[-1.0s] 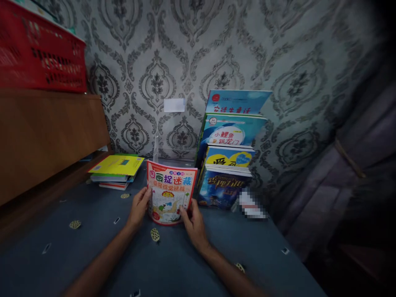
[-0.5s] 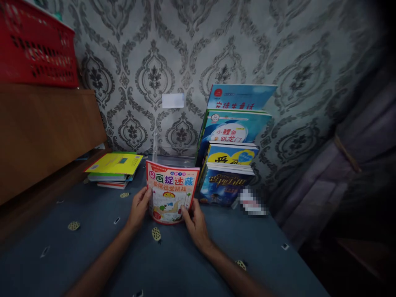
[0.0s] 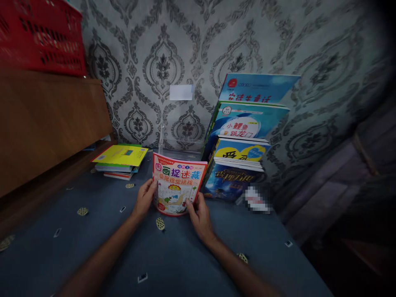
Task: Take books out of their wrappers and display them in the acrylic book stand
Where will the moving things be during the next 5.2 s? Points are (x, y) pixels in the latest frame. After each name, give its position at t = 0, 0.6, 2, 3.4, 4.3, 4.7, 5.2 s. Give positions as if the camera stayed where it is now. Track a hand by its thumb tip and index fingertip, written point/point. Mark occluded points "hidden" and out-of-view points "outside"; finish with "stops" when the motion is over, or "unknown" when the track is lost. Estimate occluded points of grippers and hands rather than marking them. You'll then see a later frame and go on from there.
red-bordered picture puzzle book: (177, 186) (175, 186) (174, 83) (189, 95) (187, 111) stops
left hand: (159, 181)/(163, 182) (158, 180)/(162, 180) (153, 88)/(152, 90) (172, 97)/(172, 96) (173, 109)/(173, 113) stops
right hand: (187, 199)/(187, 195) (187, 198)/(187, 193) (198, 88)/(198, 76) (213, 82)/(213, 66) (243, 70)/(228, 66) (231, 75)/(222, 69) (219, 77)/(210, 77)

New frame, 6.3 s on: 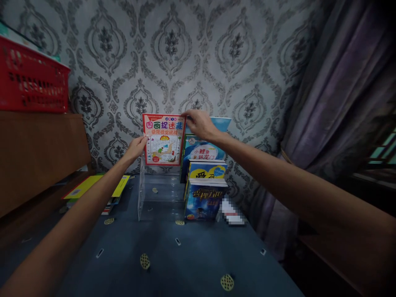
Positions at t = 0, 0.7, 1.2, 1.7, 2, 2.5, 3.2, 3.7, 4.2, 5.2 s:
yellow math workbook: (97, 186) (97, 186) (97, 186) (97, 186) (97, 186) (97, 186) (97, 186) (107, 194) (101, 216) (126, 271)
left hand: (149, 137)/(148, 144) (147, 136)/(147, 144) (149, 137)/(150, 144) (149, 139)/(150, 144) (149, 138)/(151, 144) (150, 142)/(151, 146) (120, 199)/(115, 188) (108, 200)/(111, 195) (97, 235)/(103, 220) outside/(140, 285)
right hand: (184, 120)/(178, 118) (186, 122)/(178, 118) (188, 121)/(180, 118) (190, 122)/(181, 117) (190, 123)/(182, 119) (196, 138)/(184, 132) (153, 246)/(143, 250) (153, 248)/(145, 253) (153, 248)/(145, 253) (150, 253)/(144, 253)

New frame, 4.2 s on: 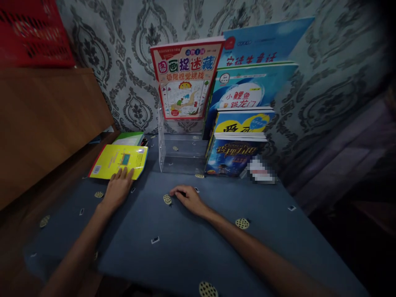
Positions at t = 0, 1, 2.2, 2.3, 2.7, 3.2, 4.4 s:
yellow math workbook: (120, 162) (146, 203) (157, 205) (158, 205) (159, 203) (161, 203) (160, 216)
left hand: (130, 179)/(133, 170) (160, 229)/(166, 214) (140, 185)/(142, 179) (140, 185)/(142, 179) (141, 185)/(142, 179) (141, 185)/(143, 179) (173, 190)/(175, 188)
right hand: (176, 193)/(169, 195) (173, 195)/(167, 195) (150, 206)/(146, 195) (147, 207)/(145, 193) (166, 207)/(167, 189) (176, 202)/(173, 191) (172, 254)/(165, 253)

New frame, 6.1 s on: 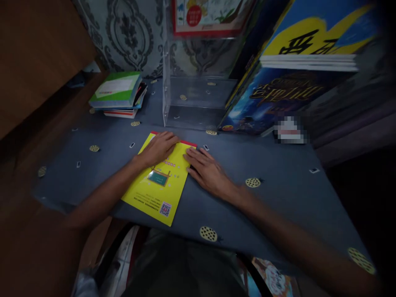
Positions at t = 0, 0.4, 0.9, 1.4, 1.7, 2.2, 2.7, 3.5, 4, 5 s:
yellow math workbook: (161, 174) (159, 175) (155, 176) (154, 175) (156, 177) (157, 177) (158, 179) (161, 185) (168, 177) (177, 172)
left hand: (175, 145)/(180, 145) (175, 144)/(180, 144) (169, 136)/(173, 138) (169, 137)/(173, 139) (170, 138)/(173, 140) (142, 140)/(146, 138) (138, 146)/(139, 142) (145, 169)/(153, 157) (152, 160)/(156, 156) (168, 147)/(158, 151)
right hand: (186, 169)/(179, 158) (165, 235)/(153, 213) (123, 219)/(114, 204) (144, 240)/(133, 218) (165, 198)/(156, 180) (178, 169)/(173, 157) (177, 169)/(172, 158) (179, 172)/(175, 160) (189, 156)/(178, 158) (206, 157)/(203, 145)

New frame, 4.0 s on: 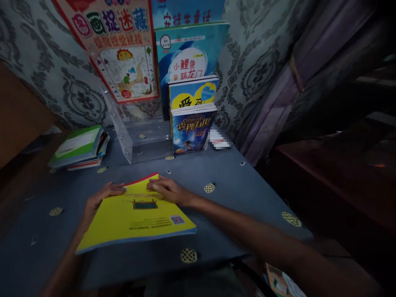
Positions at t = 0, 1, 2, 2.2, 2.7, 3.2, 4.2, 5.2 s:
yellow math workbook: (137, 211) (147, 203) (148, 204) (147, 202) (147, 202) (149, 201) (145, 201) (146, 202)
left hand: (118, 201)/(124, 195) (132, 183)/(126, 189) (149, 175)/(151, 168) (148, 175)/(150, 166) (147, 176)/(150, 165) (146, 176)/(149, 165) (140, 176)/(147, 173) (139, 173)/(143, 169)
right hand: (150, 186)/(145, 190) (166, 181)/(164, 171) (157, 175)/(150, 170) (163, 177)/(155, 172) (181, 192)/(169, 185) (175, 227)/(162, 213) (110, 229)/(102, 217) (159, 218)/(151, 206)

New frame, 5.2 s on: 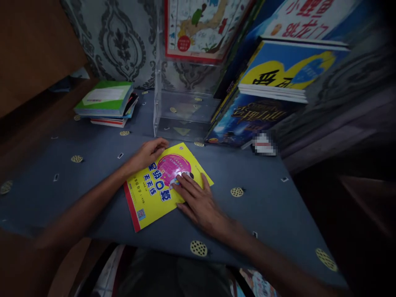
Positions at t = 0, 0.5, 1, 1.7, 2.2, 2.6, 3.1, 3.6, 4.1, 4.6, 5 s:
yellow math workbook: (165, 182) (163, 189) (176, 179) (157, 180) (164, 174) (169, 174) (169, 174) (169, 175) (161, 175) (156, 177) (147, 192)
left hand: (165, 150)/(169, 147) (171, 154)/(161, 156) (173, 147)/(164, 146) (178, 166)/(175, 157) (189, 187)/(187, 172) (190, 187)/(186, 172) (187, 184)/(186, 173) (187, 184)/(187, 173) (182, 183)/(185, 173) (186, 191)/(184, 173) (182, 188)/(181, 172)
right hand: (176, 203)/(169, 188) (180, 198)/(177, 179) (208, 172)/(200, 161) (190, 175)/(192, 175) (211, 161)/(203, 159) (210, 161)/(199, 162) (210, 160)/(200, 163) (211, 160)/(201, 166) (193, 186)/(191, 182) (193, 182)/(191, 181) (190, 177)/(186, 177)

